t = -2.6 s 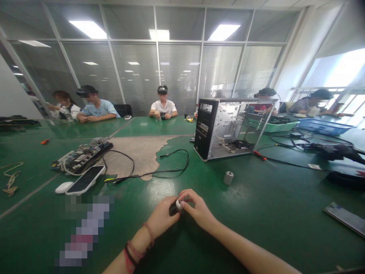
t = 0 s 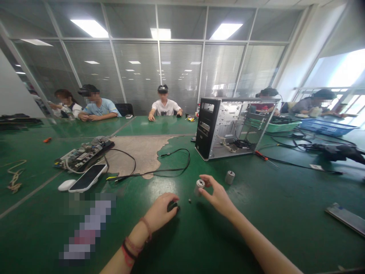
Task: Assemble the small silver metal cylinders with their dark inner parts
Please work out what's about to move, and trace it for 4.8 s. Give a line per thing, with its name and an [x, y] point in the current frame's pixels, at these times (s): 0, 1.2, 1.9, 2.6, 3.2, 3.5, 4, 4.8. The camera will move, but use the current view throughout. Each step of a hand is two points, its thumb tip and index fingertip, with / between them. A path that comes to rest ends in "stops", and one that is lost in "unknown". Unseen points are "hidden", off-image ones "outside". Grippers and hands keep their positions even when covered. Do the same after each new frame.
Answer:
silver metal cylinder: [200, 186] [238, 184] stops
small dark inner part: [189, 200] [189, 200] [188, 201] [230, 168] [239, 180] [240, 180] hidden hidden
right hand: [201, 189]/[200, 178] [231, 182]/[233, 176] [191, 203]/[187, 203] [232, 170]/[229, 168] [242, 180]/[241, 181] [242, 180]/[241, 180] [239, 177]/[240, 177] [230, 177]/[230, 173]

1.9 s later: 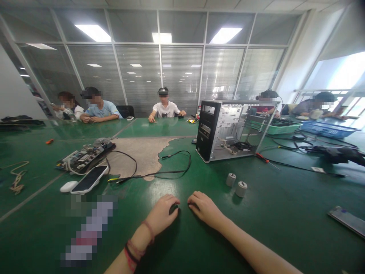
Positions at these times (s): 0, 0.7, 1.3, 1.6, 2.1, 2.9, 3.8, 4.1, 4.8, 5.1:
silver metal cylinder: [230, 180] [230, 180] [230, 180] [230, 180] [230, 180] [231, 179] [192, 196] [185, 207] stops
small dark inner part: [189, 203] [231, 170] [241, 182] [241, 183] hidden hidden hidden hidden hidden hidden
left hand: [178, 209]/[182, 207] [177, 209]/[181, 206] [176, 209]/[180, 206] [176, 208]/[181, 206] [176, 209]/[181, 206] [177, 210]/[181, 207] [177, 208]/[181, 206] [179, 214]/[183, 207] [184, 215]/[185, 209] [183, 215]/[185, 208]
right hand: [192, 206]/[189, 205] [234, 172]/[231, 170] [243, 183]/[243, 184] [244, 182]/[243, 183] [240, 180]/[242, 180] [232, 179]/[231, 175] [196, 198]/[193, 189] [188, 211]/[185, 200] [187, 215]/[185, 201] [187, 215]/[186, 205]

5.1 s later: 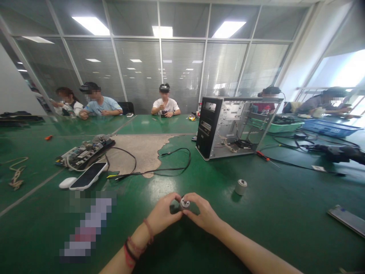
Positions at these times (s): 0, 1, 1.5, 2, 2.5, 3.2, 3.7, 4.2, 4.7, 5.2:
left hand: [182, 212]/[184, 205] [184, 212]/[186, 205] [186, 209]/[184, 207] [186, 207]/[182, 210] [184, 202]/[181, 209] stops
right hand: [186, 212]/[184, 203] [186, 212]/[185, 200] [188, 209]/[185, 193] [186, 205]/[183, 196] [187, 198]/[185, 195] [189, 195]/[185, 197] stops

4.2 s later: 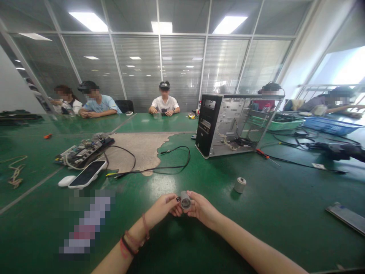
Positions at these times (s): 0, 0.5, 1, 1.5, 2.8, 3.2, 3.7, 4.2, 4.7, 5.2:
left hand: [182, 199]/[182, 206] [181, 199]/[179, 205] [181, 198]/[180, 204] [182, 198]/[182, 205] [185, 211]/[184, 200] [184, 209]/[185, 199] [179, 207]/[184, 196] [181, 207]/[184, 197] [181, 208]/[183, 199] [181, 210]/[184, 203]
right hand: [187, 192]/[184, 198] [188, 192]/[183, 197] [188, 192]/[184, 197] [187, 193]/[187, 196] [185, 207]/[183, 192] [186, 208]/[183, 192] stops

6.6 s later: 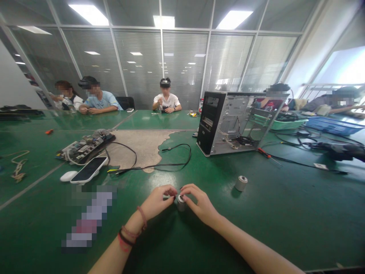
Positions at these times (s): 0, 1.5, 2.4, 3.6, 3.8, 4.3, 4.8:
silver metal cylinder: [181, 202] [181, 202] [189, 191] [229, 176] stops
small dark inner part: hidden [189, 201] [189, 201] [189, 201] [189, 201] [189, 200] [202, 182]
right hand: [185, 197]/[181, 197] [190, 197]/[187, 191] [189, 196]/[187, 187] [221, 171]/[222, 165] [197, 194]/[194, 186] [189, 204]/[189, 200] [205, 184]/[203, 183]

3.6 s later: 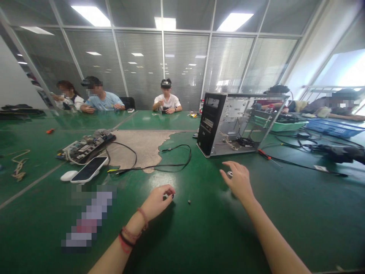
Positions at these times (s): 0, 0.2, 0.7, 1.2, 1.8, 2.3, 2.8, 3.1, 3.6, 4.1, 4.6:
silver metal cylinder: [242, 185] [242, 185] [242, 185] [242, 185] [242, 185] [242, 185] [242, 185] [243, 183] [238, 184] [198, 193] [187, 197]
small dark inner part: [189, 202] [189, 202] [189, 201] [203, 182] [231, 171] hidden hidden hidden hidden hidden hidden
left hand: [173, 195]/[176, 196] [173, 195]/[177, 196] [173, 195]/[177, 197] [173, 195]/[177, 196] [173, 196]/[177, 197] [173, 196]/[177, 197] [173, 196]/[177, 197] [173, 197]/[177, 198] [174, 198]/[178, 200] [178, 200]/[181, 200] [184, 207]/[185, 197]
right hand: [221, 172]/[222, 166] [197, 194]/[194, 187] [189, 205]/[189, 201] [205, 184]/[203, 184] [233, 172]/[232, 172] [229, 174]/[231, 170] [233, 175]/[236, 173] [233, 181]/[240, 176] [231, 189]/[235, 185] [194, 201]/[193, 192] [186, 209]/[182, 193]

